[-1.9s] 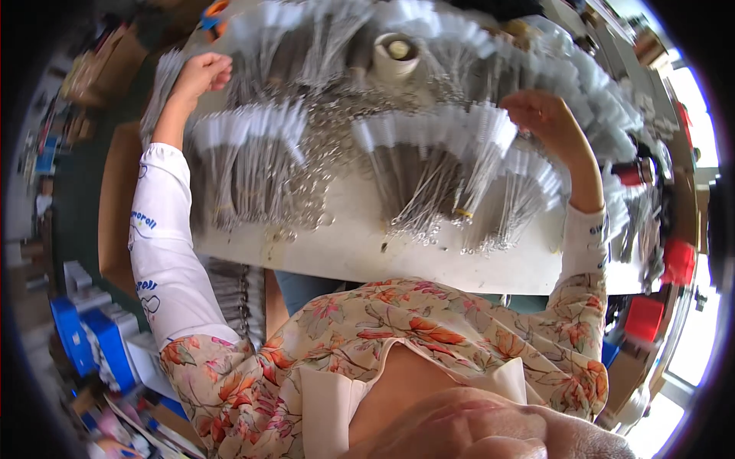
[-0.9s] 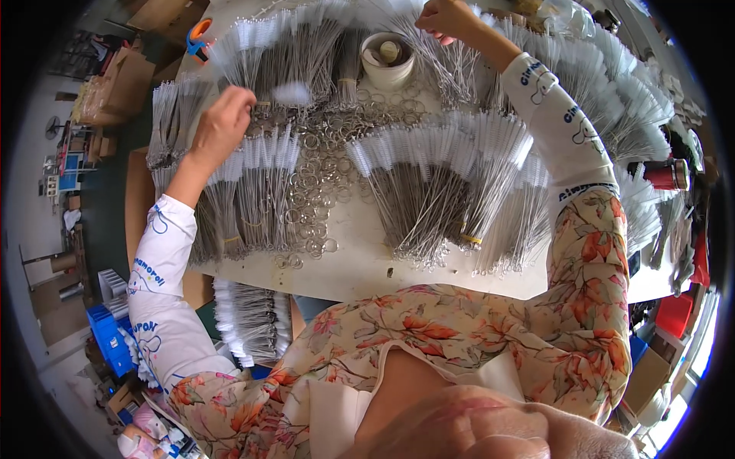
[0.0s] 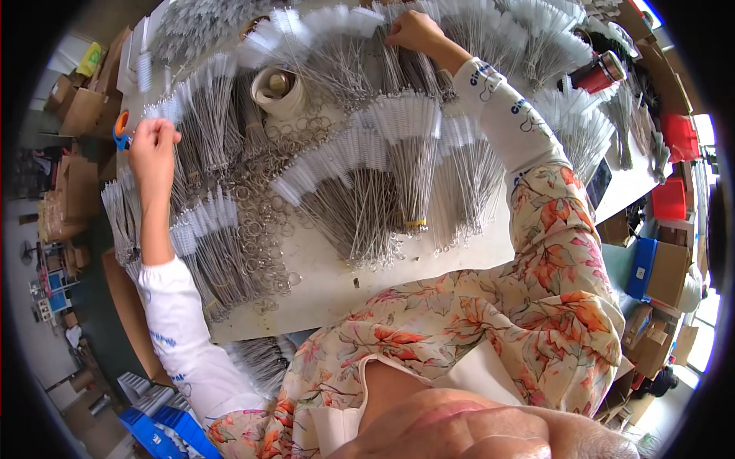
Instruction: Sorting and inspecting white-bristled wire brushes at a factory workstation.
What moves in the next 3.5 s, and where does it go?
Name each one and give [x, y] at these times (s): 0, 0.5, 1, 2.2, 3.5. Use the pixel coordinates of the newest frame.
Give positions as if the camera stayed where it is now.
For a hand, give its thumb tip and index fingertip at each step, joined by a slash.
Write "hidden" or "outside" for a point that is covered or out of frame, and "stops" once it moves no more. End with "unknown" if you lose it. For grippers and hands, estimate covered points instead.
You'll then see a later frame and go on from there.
set of white-bristled wire brushes: [146, 98] [146, 199] [190, 226] hidden [369, 299]
left hand: [167, 121]/[168, 122] [158, 237]/[168, 219] [202, 259]/[220, 254] [368, 299]/[366, 290] [297, 315]/[290, 305]
right hand: [386, 38]/[395, 33] outside/[495, 1] [504, 19]/[510, 17] [438, 243]/[437, 240] [323, 344]/[317, 341]

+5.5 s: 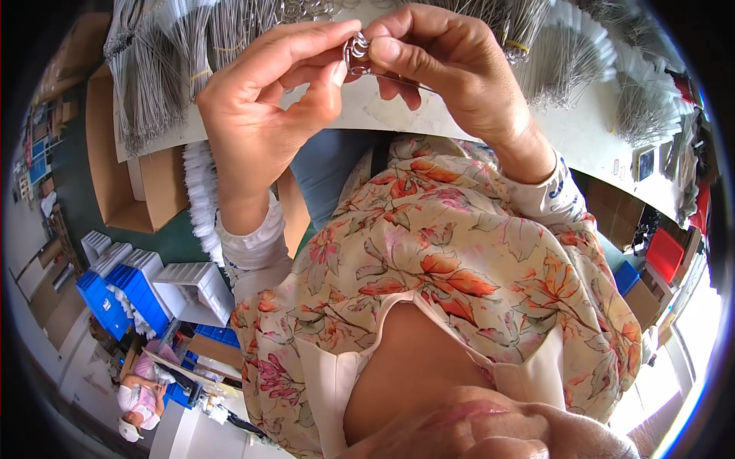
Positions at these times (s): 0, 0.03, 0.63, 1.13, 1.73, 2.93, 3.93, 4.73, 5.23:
set of white-bristled wire brushes: [419, 69] [418, 69] [450, 102] [415, 90] [415, 90] [415, 90] [415, 90] [415, 90] [401, 97]
small bunch of thin wire brushes: hidden hidden hidden hidden hidden [142, 41] [411, 10] [587, 138] [517, 130]
metal split ring: [351, 52] [350, 52] [358, 91] [323, 88] [323, 88] [323, 88] [323, 88] [317, 87] [320, 108]
left hand: [334, 64]/[347, 24] [334, 64]/[347, 24] outside [249, 5]/[246, 14] [162, 59]/[155, 67] [150, 59]/[171, 48] [397, 80]/outside [315, 82]/[305, 76] [348, 88]/[335, 83]
right hand: [375, 49]/[363, 56] [376, 46]/[360, 52] [377, 94]/[365, 91] outside [612, 42]/[602, 33] [640, 73]/[639, 76] [418, 16]/[402, 28] [530, 122]/[532, 115] [373, 106]/[369, 101]

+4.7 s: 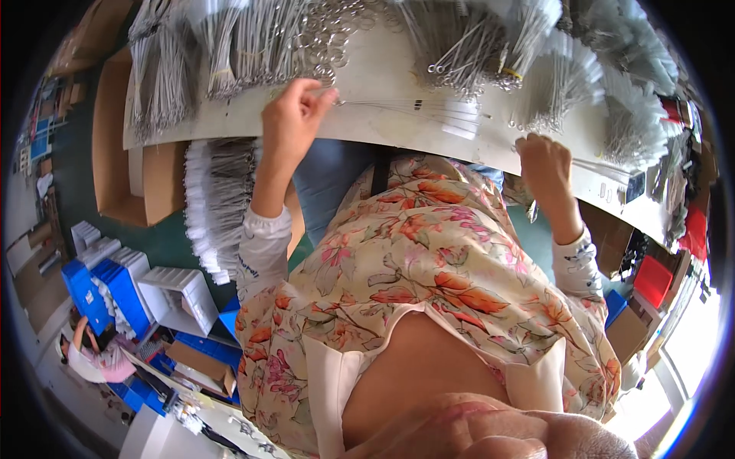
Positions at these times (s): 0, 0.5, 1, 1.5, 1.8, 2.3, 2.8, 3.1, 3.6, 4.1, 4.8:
set of white-bristled wire brushes: [419, 110] [407, 114] [389, 121] [363, 131] [350, 139] [340, 139] [319, 153] [263, 172] [273, 241] [226, 257] [250, 246]
small bunch of thin wire brushes: [574, 163] [509, 150] [381, 143] [349, 102] [337, 116] [332, 108] [308, 127] [260, 157] hidden hidden hidden
metal split ring: [331, 99] [334, 117] [340, 146] [326, 115] [306, 113] [294, 99] [284, 136] [236, 175] [221, 255] [197, 264] [281, 217]
left hand: [330, 94]/[321, 88] [362, 100]/[351, 94] [321, 142]/[334, 128] [312, 125]/[302, 90] [293, 115]/[284, 81] [279, 115]/[280, 77] [270, 126]/[269, 104] [227, 169]/[239, 157] [211, 265]/[211, 256] [179, 272]/[182, 259] [279, 224]/[279, 224]
right hand: [522, 148]/[525, 142] [381, 121]/[378, 116] [371, 147]/[367, 149] [344, 99]/[333, 110] [332, 115]/[324, 107] [321, 88]/[299, 80] [309, 122]/[301, 123] [251, 153]/[249, 152] [228, 243]/[228, 242] [212, 254]/[205, 245] [271, 201]/[277, 199]

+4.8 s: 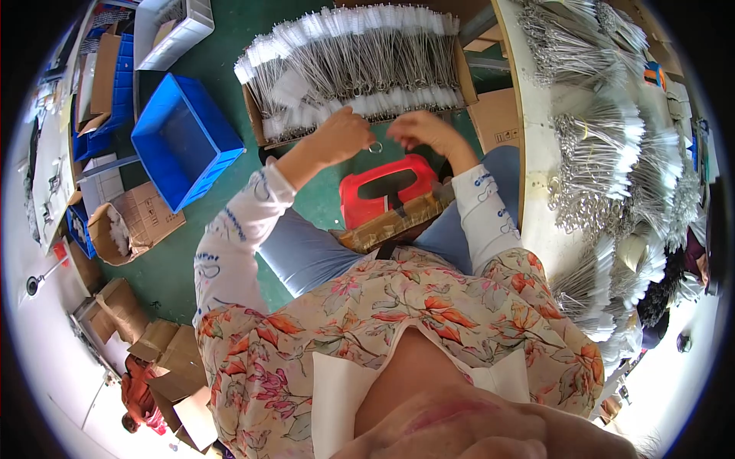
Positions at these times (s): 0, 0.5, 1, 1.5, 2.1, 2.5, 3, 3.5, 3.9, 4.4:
cardboard box of wire brushes: [358, 75] [358, 75] [351, 73] [352, 79] [342, 112] [327, 106] [321, 109] [306, 111] [311, 116] [296, 131]
left hand: [366, 147]/[365, 145] [329, 82]/[327, 64] [249, 56]/[256, 48] [258, 55]/[267, 51] [235, 129]/[241, 122] [245, 188]/[249, 182] [258, 195]/[263, 180] [190, 104]/[199, 99] [206, 92]/[211, 86] [205, 184]/[206, 177]
right hand: [393, 132]/[393, 135] [485, 84]/[500, 80] [478, 99]/[487, 99] [481, 106]/[481, 106] [457, 88]/[459, 84] [431, 62]/[434, 59] [438, 83]/[442, 81] [416, 135]/[424, 132] [416, 135]/[422, 132] [382, 55]/[388, 52]

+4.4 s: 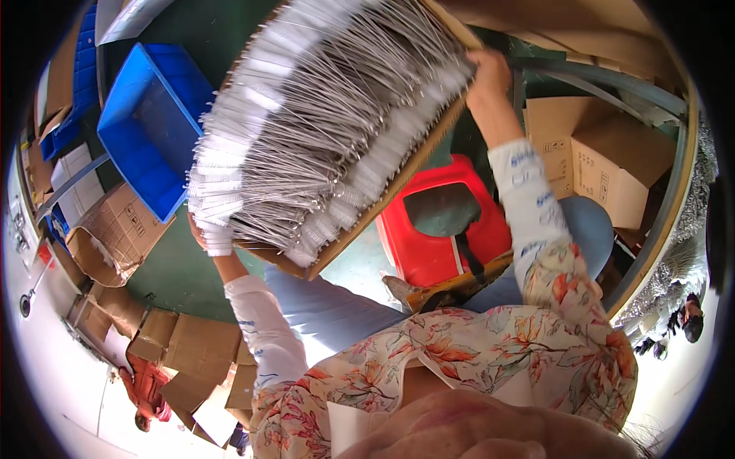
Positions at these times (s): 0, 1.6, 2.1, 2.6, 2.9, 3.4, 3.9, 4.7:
cardboard box of wire brushes: [327, 132] [364, 89] [382, 52] [383, 55] [391, 52] [401, 56] [410, 58] [442, 97]
left hand: [202, 204]/[201, 192] [421, 201]/[422, 191] [261, 149]/[268, 148] [214, 52]/[229, 57] [225, 51]/[235, 57] [259, 110]/[263, 114] [270, 138]/[270, 136] [451, 200]/[450, 195]
right hand: [472, 52]/[477, 46] [522, 111]/[520, 127] [554, 138]/[550, 131] [519, 132]/[506, 120] [524, 127]/[509, 113] [549, 120]/[535, 107] [544, 116]/[532, 105] [511, 179]/[505, 173]

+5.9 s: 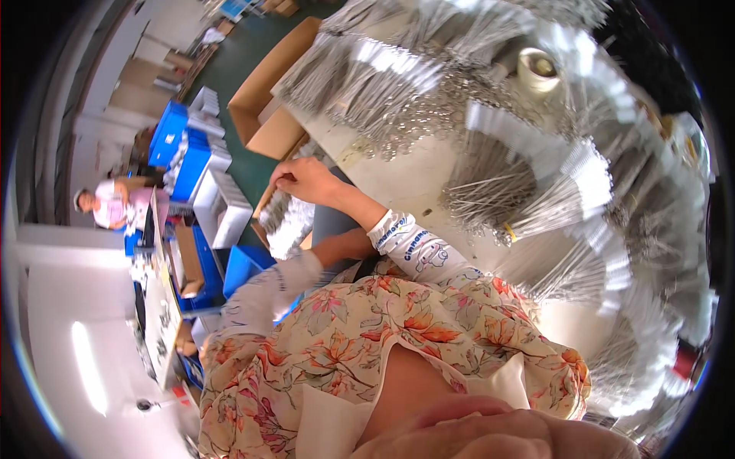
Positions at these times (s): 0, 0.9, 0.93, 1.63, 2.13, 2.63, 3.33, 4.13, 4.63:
few white-bristled wire brushes: hidden hidden hidden hidden outside [419, 12] [425, 45] [415, 193] [406, 262]
left hand: [388, 255]/[397, 246] [452, 17]/[444, 11] [452, 16]/[443, 10] [476, 28]/[467, 28] outside [411, 34]/[430, 37] [442, 96]/[460, 102] [430, 261]/[442, 253] [391, 245]/[392, 237]
right hand: [282, 182]/[278, 184] [502, 52]/[496, 42] [539, 57]/[534, 51] [652, 72]/[646, 77] [633, 139]/[640, 145] unknown

